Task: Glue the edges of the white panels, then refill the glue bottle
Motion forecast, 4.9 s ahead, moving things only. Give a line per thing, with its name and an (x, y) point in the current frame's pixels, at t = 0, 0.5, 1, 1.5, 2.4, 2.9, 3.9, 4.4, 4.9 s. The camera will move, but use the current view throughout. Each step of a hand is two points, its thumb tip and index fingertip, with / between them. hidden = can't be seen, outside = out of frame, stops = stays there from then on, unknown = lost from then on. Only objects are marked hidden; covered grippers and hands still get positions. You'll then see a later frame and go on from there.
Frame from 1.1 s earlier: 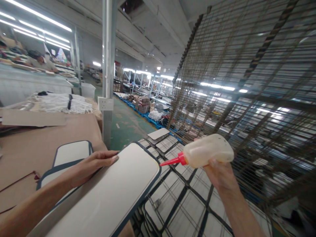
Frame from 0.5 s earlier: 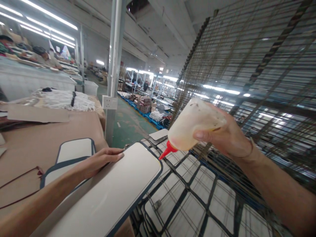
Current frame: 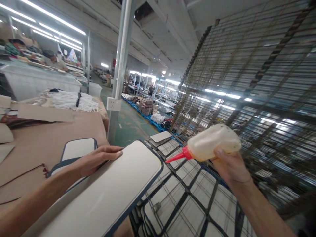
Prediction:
white panel with dark blue edging: (100, 197) (106, 198) (105, 197) (109, 193) (119, 188) (124, 186) (128, 183) (133, 183) (141, 180)
glue squeeze bottle with red nozzle: (210, 144) (217, 154) (219, 161) (218, 157) (209, 165) (204, 169) (208, 175) (214, 183) (221, 196)
left hand: (124, 155)/(131, 154) (129, 157)/(135, 155) (127, 155)/(133, 154) (129, 154)/(135, 152) (138, 149)/(139, 146) (139, 144)/(143, 142) (146, 139)/(148, 138) (150, 139)/(152, 137) (153, 138)/(155, 136)
right hand: (215, 147)/(213, 131) (223, 156)/(222, 140) (223, 164)/(224, 144) (223, 161)/(223, 142) (212, 169)/(215, 152) (209, 173)/(210, 158) (214, 181)/(211, 158) (223, 192)/(215, 164) (230, 205)/(219, 173)

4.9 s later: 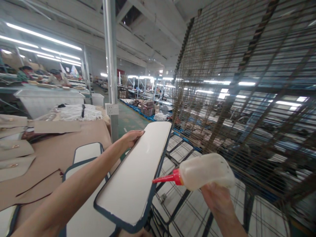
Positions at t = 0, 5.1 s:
white panel with dark blue edging: (139, 171) (140, 164)
glue squeeze bottle with red nozzle: (203, 172) (233, 163)
left hand: (147, 133)/(149, 131) (155, 150)/(161, 151)
right hand: (208, 177)/(204, 154) (243, 166)/(239, 155)

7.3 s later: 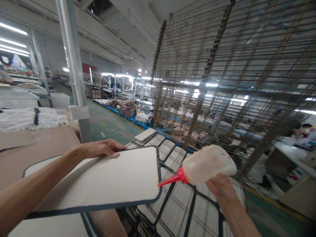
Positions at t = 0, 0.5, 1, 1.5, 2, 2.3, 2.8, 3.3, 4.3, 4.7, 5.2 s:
white panel with dark blue edging: (101, 182) (100, 182) (105, 184) (114, 183) (116, 184) (117, 185) (119, 185) (120, 186) (127, 200) (109, 208) (76, 219)
glue squeeze bottle with red nozzle: (206, 165) (205, 166) (201, 168) (197, 166) (193, 167) (192, 169) (189, 171) (196, 161) (195, 150) (191, 158) (165, 140)
left hand: (121, 156)/(133, 156) (117, 157)/(129, 156) (117, 161)/(127, 156) (120, 163)/(129, 157) (120, 163)/(128, 157) (121, 161)/(129, 156) (123, 159)/(130, 154) (124, 159)/(130, 155) (133, 170)/(133, 168) (116, 172)/(121, 168) (84, 179)/(97, 173)
right hand: (210, 171)/(207, 147) (207, 172)/(203, 154) (199, 170)/(206, 159) (196, 167)/(202, 158) (192, 170)/(199, 158) (191, 172)/(196, 160) (189, 173)/(193, 160) (197, 164)/(205, 143) (199, 152)/(198, 138) (195, 162)/(194, 136) (161, 143)/(167, 124)

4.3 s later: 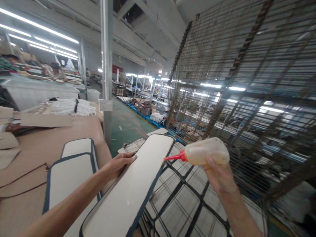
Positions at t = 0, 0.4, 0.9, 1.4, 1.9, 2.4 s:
white panel with dark blue edging: (132, 184) (117, 186) (93, 186) (82, 188) stops
glue squeeze bottle with red nozzle: (204, 153) (196, 157) (172, 134) (159, 142) (165, 146) (163, 151)
left hand: (140, 159)/(141, 158) (127, 158)/(131, 155) (102, 157)/(112, 155) (92, 157)/(104, 153) (95, 156)/(107, 153) (94, 155)/(105, 153)
right hand: (207, 154)/(209, 141) (200, 161)/(203, 137) (167, 135)/(177, 120) (156, 143)/(171, 123) (162, 147)/(176, 127) (159, 155)/(177, 132)

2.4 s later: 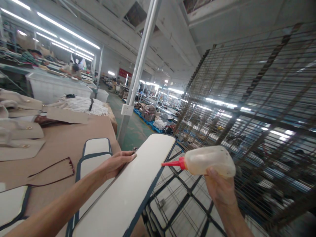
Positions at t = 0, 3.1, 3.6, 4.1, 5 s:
white panel with dark blue edging: (130, 184) (139, 169) (137, 164) (139, 159) (141, 167)
glue squeeze bottle with red nozzle: (206, 161) hidden hidden (211, 180) (183, 170)
left hand: (141, 157)/(141, 156) (142, 147)/(140, 148) (138, 145)/(138, 147) (135, 143)/(133, 143) (138, 153)/(140, 146)

